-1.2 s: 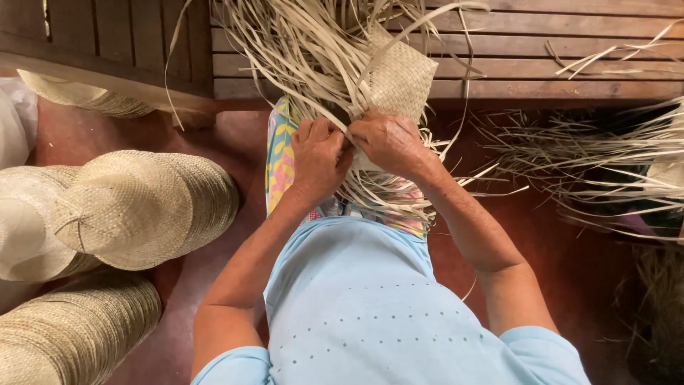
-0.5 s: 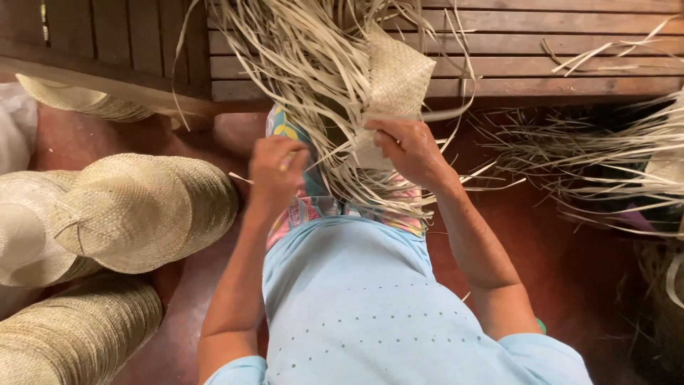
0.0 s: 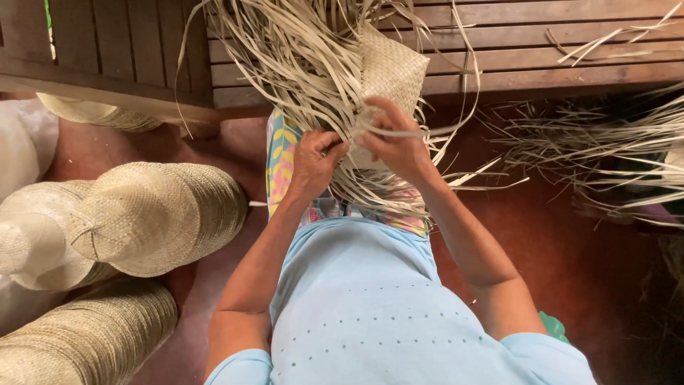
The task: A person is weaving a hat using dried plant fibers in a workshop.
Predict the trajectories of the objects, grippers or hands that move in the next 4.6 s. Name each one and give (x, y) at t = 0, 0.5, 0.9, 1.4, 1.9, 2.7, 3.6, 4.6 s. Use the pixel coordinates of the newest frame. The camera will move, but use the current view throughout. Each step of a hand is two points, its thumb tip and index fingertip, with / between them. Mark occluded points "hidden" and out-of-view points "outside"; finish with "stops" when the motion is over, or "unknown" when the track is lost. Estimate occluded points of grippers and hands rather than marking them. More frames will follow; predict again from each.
left hand: (350, 143)/(342, 152) (347, 139)/(338, 152) (351, 136)/(342, 146) (344, 131)/(337, 148) (344, 132)/(331, 152) (350, 151)/(353, 151) (347, 147)/(334, 149) (321, 163)/(321, 165)
right hand: (360, 135)/(360, 110) (323, 26)/(328, 16) (365, 129)/(355, 121) (353, 153)/(356, 145) (397, 138)/(400, 139) (356, 162)/(355, 157) (355, 151)/(355, 144) (291, 253)/(270, 247)

